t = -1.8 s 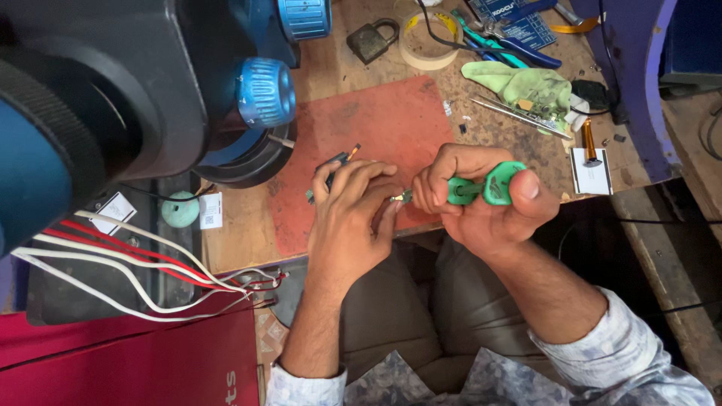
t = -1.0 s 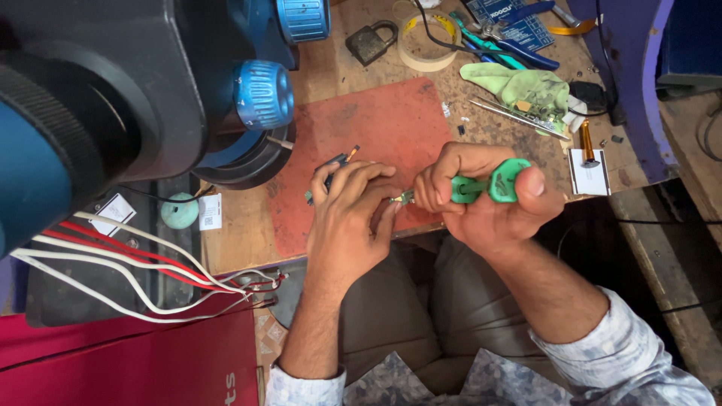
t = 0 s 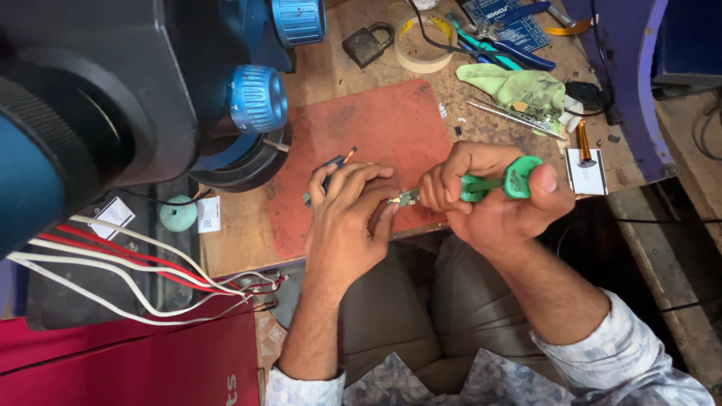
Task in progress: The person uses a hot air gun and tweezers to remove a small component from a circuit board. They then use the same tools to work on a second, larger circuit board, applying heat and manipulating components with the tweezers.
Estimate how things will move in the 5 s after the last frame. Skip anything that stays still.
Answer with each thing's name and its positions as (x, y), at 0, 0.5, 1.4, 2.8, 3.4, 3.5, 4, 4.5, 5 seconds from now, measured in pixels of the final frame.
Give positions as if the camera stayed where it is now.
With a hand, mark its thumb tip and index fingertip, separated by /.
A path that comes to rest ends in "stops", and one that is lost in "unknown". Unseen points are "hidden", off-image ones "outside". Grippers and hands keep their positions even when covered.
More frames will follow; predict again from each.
flux syringe with green plunger: (469, 188) (482, 189) (608, 73) (637, 71) stops
small green circuit board: (407, 197) (409, 198) (413, 199) (413, 199) (413, 199) (413, 199) (413, 199) (412, 201) (422, 209)
old metal padlock: (364, 45) (364, 45) (364, 45) (377, 40) (403, 112) (413, 149) (422, 180) (411, 181) (399, 184)
metal tweezers: (516, 118) (516, 118) (516, 118) (567, 114) (567, 112) (568, 115) (524, 149) (448, 175) (432, 180)
left hand: (394, 209)/(394, 196) (394, 210)/(395, 197) (396, 209)/(390, 201) (380, 61)/(361, 11) (407, 122)/(407, 100) (421, 159)/(423, 137) (381, 185)/(389, 170) (380, 228)/(390, 206) (404, 220)/(377, 192)
right hand: (558, 172)/(460, 205) (566, 173)/(464, 207) (554, 137)/(547, 108) (577, 99)/(573, 101) (572, 104)/(572, 109) (574, 104)/(573, 110) (490, 152)/(482, 140) (435, 196)/(407, 167) (434, 190)/(388, 183)

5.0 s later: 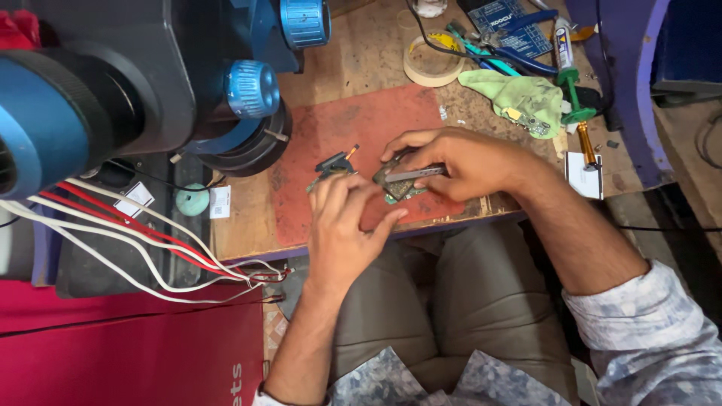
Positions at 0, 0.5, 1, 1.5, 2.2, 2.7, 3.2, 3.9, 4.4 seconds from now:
old metal padlock: (397, 177) (395, 177) (390, 180) (389, 196) stops
metal tweezers: (426, 173) (442, 182) (446, 182) (524, 149) (554, 164) (561, 162) (642, 224) (709, 173) (670, 197)
black hot air gun: hidden hidden hidden hidden hidden hidden hidden (636, 50) (614, 118)
left hand: (401, 212)/(377, 185) (402, 200)/(391, 175) (404, 208)/(384, 188) (393, 247)/(363, 217) outside outside unknown
right hand: (431, 185)/(388, 177) (432, 203)/(426, 183) (434, 198)/(436, 179) (512, 150)/(496, 149) (559, 144)/(539, 139) (563, 148)/(541, 145) (596, 183)/(608, 165) (576, 118)/(691, 31) (556, 166)/(610, 132)

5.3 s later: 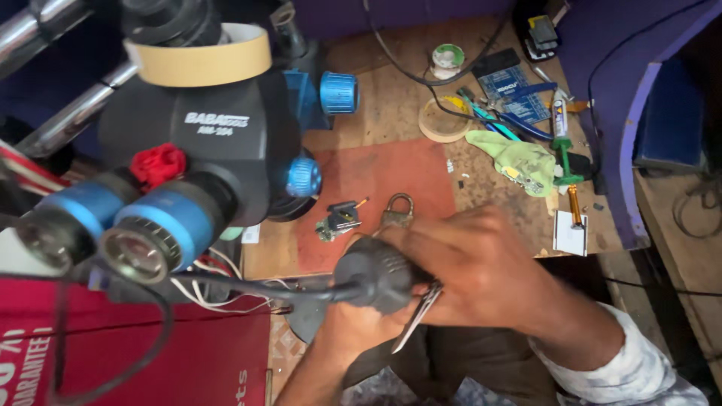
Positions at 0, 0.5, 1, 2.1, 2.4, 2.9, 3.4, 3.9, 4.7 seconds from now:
old metal padlock: (396, 217) (396, 217) (391, 209) (431, 184) stops
metal tweezers: (420, 314) (435, 202) (402, 224) (440, 232) (441, 228) (441, 227) (473, 231) (440, 286) (458, 234)
black hot air gun: (378, 274) (337, 280) (327, 279) (333, 272) (331, 274) (332, 270) (348, 251) (353, 253) (359, 230)
left hand: (424, 290)/(397, 253) (390, 279)/(367, 248) (380, 271)/(364, 246) (386, 270)/(365, 242) (386, 269)/(366, 239) (386, 267)/(365, 236) (406, 246)/(379, 216) (411, 250)/(384, 216) (413, 231)/(396, 202)
right hand: (391, 311)/(388, 231) (432, 212)/(424, 186) (403, 243)/(396, 205) (433, 242)/(451, 229) (447, 234)/(452, 226) (446, 234)/(449, 226) (473, 236)/(477, 223) (437, 273)/(439, 262) (459, 244)/(457, 227)

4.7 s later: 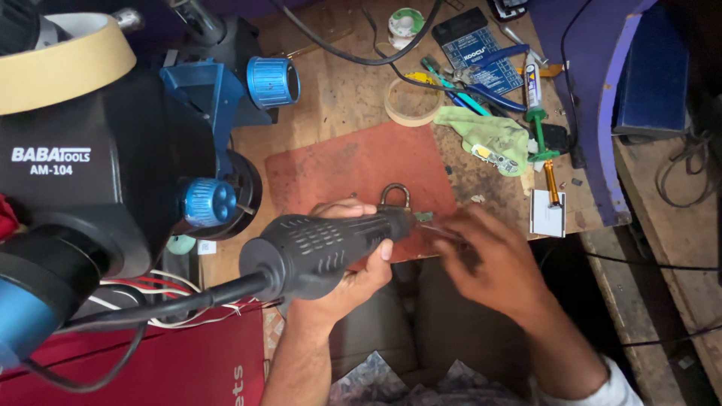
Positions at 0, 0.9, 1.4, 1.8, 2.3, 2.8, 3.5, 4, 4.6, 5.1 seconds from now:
metal tweezers: (442, 233) (478, 233) (482, 288) (449, 267) (440, 252) stops
black hot air gun: (322, 248) (318, 244) (348, 218) (358, 211) (376, 211) (375, 201) (374, 200) (377, 200) (372, 204) (371, 204)
left hand: (386, 243)/(363, 211) (381, 238)/(357, 209) (402, 226)/(387, 207) (410, 218)/(395, 203) (423, 216)/(397, 194) stops
right hand: (444, 245)/(441, 224) (446, 231)/(441, 210) (457, 272)/(455, 263) (443, 272)/(446, 262) (439, 269)/(440, 261) stops

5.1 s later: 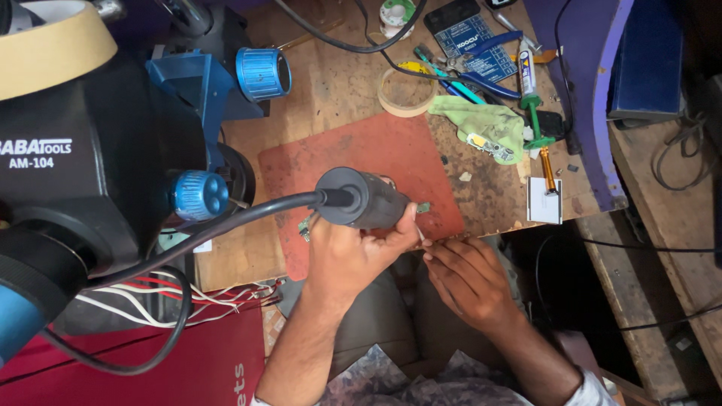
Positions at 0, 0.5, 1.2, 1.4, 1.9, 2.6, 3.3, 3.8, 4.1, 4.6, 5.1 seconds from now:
black hot air gun: (359, 200) (363, 201) (359, 202) (359, 203) (361, 202) (364, 207) (361, 209) (361, 209) (364, 214) stops
left hand: (410, 207)/(384, 188) (415, 208)/(389, 188) (412, 210)/(386, 190) (411, 210)/(385, 189) (410, 210)/(384, 190) (416, 215)/(387, 192) (414, 215)/(384, 192) (413, 215)/(383, 192) (415, 217)/(390, 197) stops

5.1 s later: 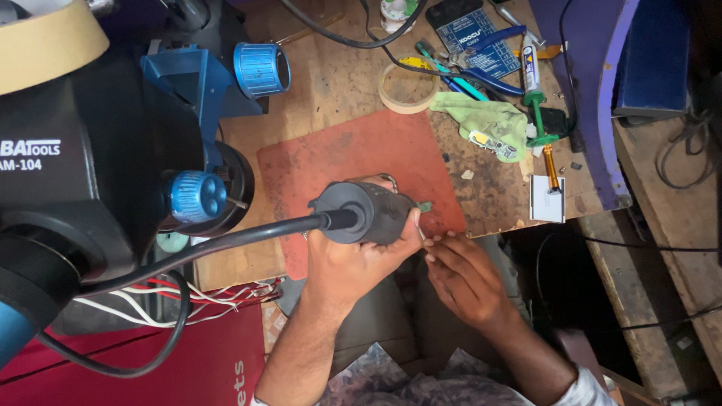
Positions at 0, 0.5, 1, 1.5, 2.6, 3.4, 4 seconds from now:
metal tweezers: (428, 242) (428, 247) (428, 244) (427, 243) (453, 255) (499, 233) (499, 233)
black hot air gun: (362, 212) (365, 212) (365, 212) (362, 208) (342, 219) (348, 227) (347, 231)
tiny metal component: hidden hidden hidden hidden (427, 203) (443, 202) (443, 204)
left hand: (415, 214)/(390, 197) (417, 216)/(392, 199) (417, 216)/(390, 194) (413, 214)/(384, 192) (405, 210)/(372, 188) (417, 217)/(384, 191) (419, 218)/(388, 192)
right hand: (429, 260)/(434, 259) (426, 261)/(431, 256) (425, 261)/(431, 259) (425, 260)/(431, 258) (447, 254)/(455, 253) (494, 234)/(501, 226) (491, 234)/(498, 225)

